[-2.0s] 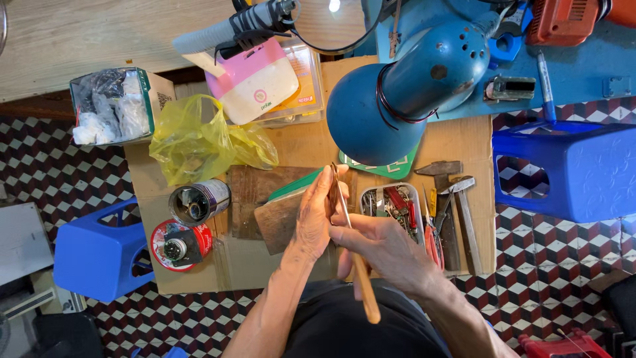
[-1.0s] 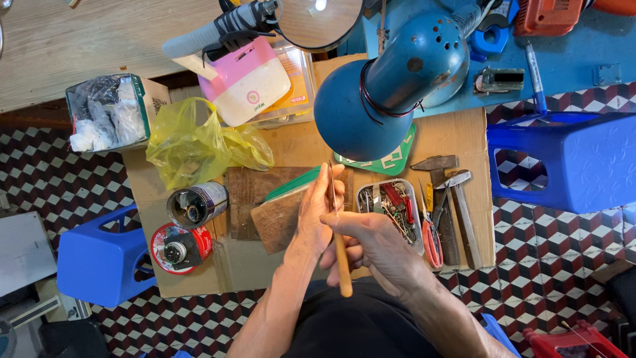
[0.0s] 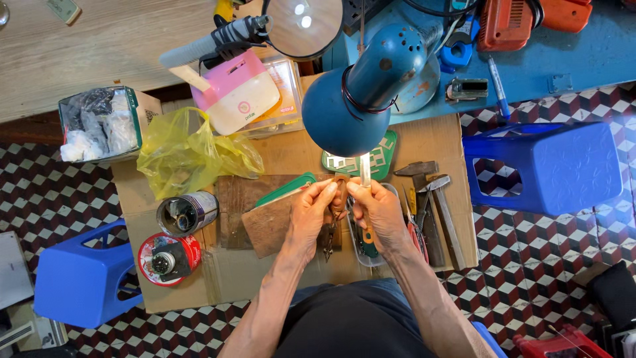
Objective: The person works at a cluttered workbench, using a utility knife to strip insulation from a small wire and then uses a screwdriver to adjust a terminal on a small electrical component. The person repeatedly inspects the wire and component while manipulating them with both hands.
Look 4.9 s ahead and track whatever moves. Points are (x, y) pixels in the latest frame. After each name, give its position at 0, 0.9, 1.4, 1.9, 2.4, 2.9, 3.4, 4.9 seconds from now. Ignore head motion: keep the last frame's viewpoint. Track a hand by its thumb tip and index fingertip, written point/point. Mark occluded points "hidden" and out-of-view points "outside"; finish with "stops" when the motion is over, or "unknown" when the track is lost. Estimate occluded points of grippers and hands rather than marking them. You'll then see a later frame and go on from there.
knife with wooden handle: (366, 195) (387, 178) (408, 192) (421, 200) (375, 226) (368, 218) (367, 207) (372, 210)
brown eyeglass frame: (335, 207) (355, 206) (362, 195) (370, 218) (333, 233) (314, 191) (317, 151) (317, 152)
left hand: (332, 186)/(340, 184) (348, 185)/(354, 181) (351, 171)/(355, 168) (351, 214)/(371, 209) (308, 252)/(320, 236) (310, 234)/(303, 208) (333, 171)/(338, 152) (329, 175)/(320, 142)
right hand: (353, 186)/(349, 186) (366, 185)/(364, 185) (389, 200)/(387, 200) (409, 189)/(398, 190) (362, 221)/(355, 222) (357, 205)/(343, 200) (369, 190)/(346, 191) (374, 194)/(358, 191)

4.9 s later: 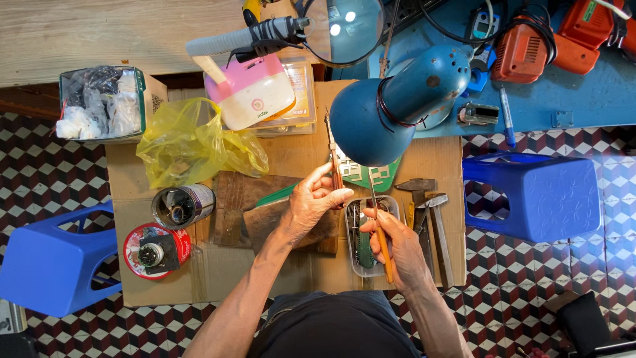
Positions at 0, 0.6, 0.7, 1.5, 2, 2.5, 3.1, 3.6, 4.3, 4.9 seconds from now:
knife with wooden handle: (381, 230) (379, 229) (379, 231) (348, 246) (338, 244) (337, 245) (347, 245) (355, 242) (355, 234) (359, 232)
brown eyeglass frame: (335, 169) (325, 178) (318, 177) (307, 174) (306, 174) (309, 175) (315, 175) (322, 183) (324, 182) (328, 179)
left hand: (346, 192)/(338, 160) (319, 183)/(336, 167) (313, 172)/(332, 167) (298, 161)/(319, 166) (296, 163)/(316, 176) (299, 164)/(317, 185) (307, 167)/(318, 191) (320, 170)/(325, 191) (325, 172)/(328, 193) (327, 172)/(330, 194)
right hand: (385, 215)/(367, 210) (382, 216)/(365, 209) (380, 217)/(364, 210) (345, 231)/(341, 209) (333, 229)/(328, 206) (331, 227)/(325, 205) (336, 226)/(325, 202) (342, 216)/(326, 216) (340, 217)/(332, 217) (346, 217)/(339, 214)

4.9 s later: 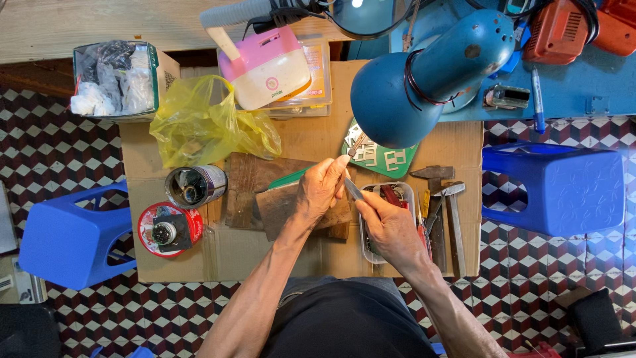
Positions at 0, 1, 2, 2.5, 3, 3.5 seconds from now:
knife with wooden handle: (375, 221) (384, 218) (388, 221) stops
brown eyeglass frame: (345, 165) (346, 177) stops
left hand: (344, 158)/(346, 181) (340, 174)/(356, 170) (346, 174)/(361, 172) stops
right hand: (362, 205)/(355, 202) (370, 201)/(357, 191) (376, 203)/(363, 191) stops

